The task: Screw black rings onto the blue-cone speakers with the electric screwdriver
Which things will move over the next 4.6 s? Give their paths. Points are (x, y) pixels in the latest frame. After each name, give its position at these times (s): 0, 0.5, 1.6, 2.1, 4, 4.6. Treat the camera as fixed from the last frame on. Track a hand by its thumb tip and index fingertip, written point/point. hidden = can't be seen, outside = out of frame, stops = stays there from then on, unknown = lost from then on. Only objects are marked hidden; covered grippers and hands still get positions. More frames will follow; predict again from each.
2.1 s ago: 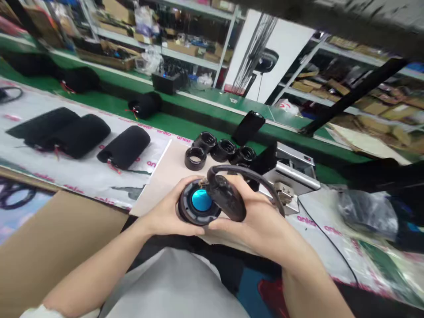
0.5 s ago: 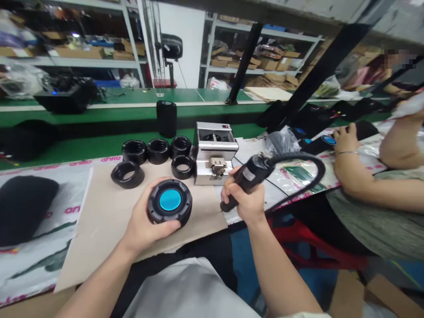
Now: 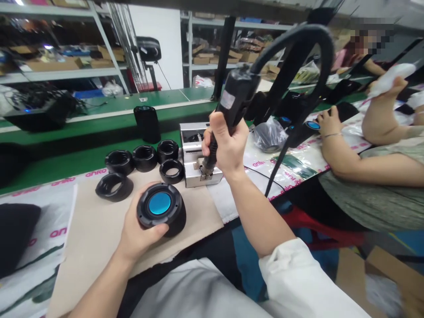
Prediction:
black electric screwdriver: (229, 115) (232, 116) (87, 73) (216, 76) hidden (219, 121)
black speaker with blue cone: (161, 208) (158, 211) (152, 217) (154, 217) (154, 219) (157, 216)
left hand: (170, 221)/(155, 185) (173, 224)/(157, 187) (177, 232)/(158, 190) (174, 232)/(158, 189) stops

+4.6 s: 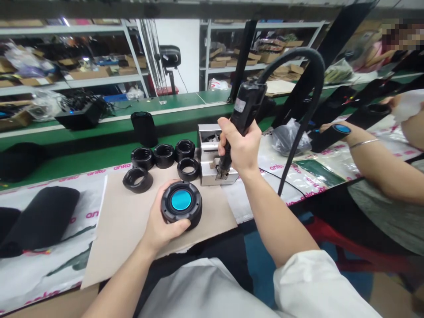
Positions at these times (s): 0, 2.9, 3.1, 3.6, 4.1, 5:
black electric screwdriver: (240, 122) (263, 192) (261, 196) (259, 196) (198, 215) (184, 217)
black speaker with blue cone: (182, 204) (43, 157) stops
black speaker with blue cone: (144, 129) (130, 132) (127, 132) (79, 167) (138, 225) (123, 228)
left hand: (192, 221)/(177, 183) (114, 109)/(110, 107) (121, 114)/(117, 112) (89, 172)/(41, 140) (168, 234)/(134, 201) (96, 230)/(129, 196)
right hand: (219, 117)/(230, 130) (262, 181)/(254, 184) (262, 180)/(254, 183) (260, 180)/(254, 184) (171, 226)/(178, 201) (156, 233)/(172, 207)

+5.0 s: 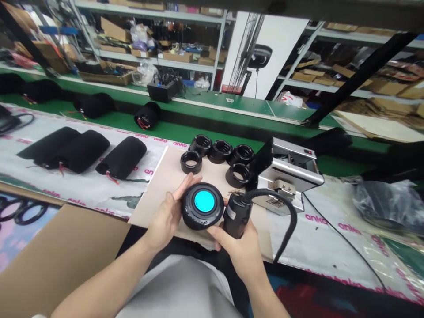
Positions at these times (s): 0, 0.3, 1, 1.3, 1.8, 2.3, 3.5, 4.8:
black electric screwdriver: (235, 223) (233, 226) (231, 233) (243, 188) (189, 153) (235, 197) (242, 196) (230, 197)
black plastic ring: (191, 161) (191, 161) (191, 161) (191, 161) (190, 162) (211, 197) (209, 199) (210, 205)
left hand: (169, 191)/(192, 174) (182, 196)/(190, 179) (205, 221)/(193, 184) (205, 237)/(191, 188) (208, 241)/(188, 191) (207, 228)/(194, 183) (220, 239)/(187, 168) (220, 241)/(191, 175)
right hand: (207, 221)/(221, 204) (205, 224)/(219, 203) (213, 222)/(219, 203) (219, 180)/(226, 174) (185, 168)/(192, 155) (214, 216)/(227, 192) (211, 222)/(221, 172) (211, 224)/(210, 183)

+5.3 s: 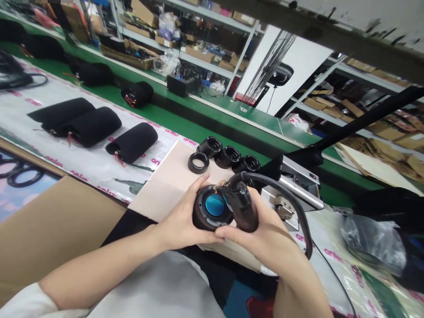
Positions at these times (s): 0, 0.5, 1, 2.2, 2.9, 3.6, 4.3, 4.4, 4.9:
black electric screwdriver: (241, 205) (244, 208) (244, 208) outside outside outside outside outside (388, 201)
black speaker with blue cone: (213, 208) (214, 209) (214, 210) (244, 213) (248, 217) stops
black plastic ring: (214, 207) (217, 207) (218, 208) (255, 213) (259, 218) (262, 220) (260, 218) stops
left hand: (221, 241)/(206, 174) (199, 205)/(215, 175) (206, 211)/(217, 177) (252, 236)/(248, 193) (257, 240)/(254, 195) (258, 245)/(257, 198) (255, 245)/(253, 197) stops
right hand: (216, 226)/(223, 186) (216, 230)/(224, 188) (214, 230)/(226, 184) outside outside/(404, 200) unknown

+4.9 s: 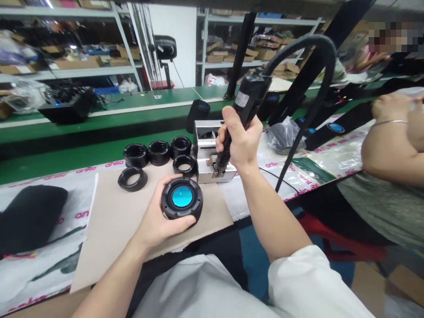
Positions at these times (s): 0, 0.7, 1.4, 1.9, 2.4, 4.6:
black electric screwdriver: (240, 119) (235, 123) (237, 111) hidden (211, 80) hidden
left hand: (196, 216)/(180, 178) (195, 215)/(179, 178) (196, 215)/(180, 177) (197, 215)/(180, 177) (196, 217)/(179, 178) (198, 215)/(189, 182)

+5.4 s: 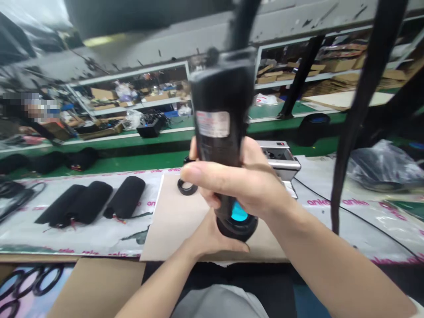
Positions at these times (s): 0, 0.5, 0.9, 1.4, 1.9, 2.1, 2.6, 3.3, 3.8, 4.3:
black electric screwdriver: (224, 133) (311, 210) (336, 232) (343, 233) (350, 231) (357, 227) (343, 231) (189, 177) (188, 176) (256, 228)
black speaker with blue cone: (237, 218) (189, 205) (155, 161) (157, 149) (143, 154) stops
black speaker with blue cone: hidden (219, 138) (219, 138) (219, 138) (218, 139) (213, 135) (164, 186) (181, 227) (183, 226) (179, 224)
black plastic ring: (238, 213) (186, 183) hidden hidden hidden hidden hidden hidden hidden hidden
black plastic ring: (187, 185) (187, 185) (187, 185) (187, 185) (187, 185) (187, 185) (187, 185) (187, 185) (187, 187) (235, 229)
left hand: (254, 255)/(237, 199) (201, 222)/(189, 193) (164, 156)/(159, 158) (168, 143)/(165, 139) (221, 129)/(217, 124) (217, 124)/(212, 119) (173, 192)/(141, 153) (189, 239)/(170, 205) (192, 243)/(170, 203) (192, 242)/(166, 201)

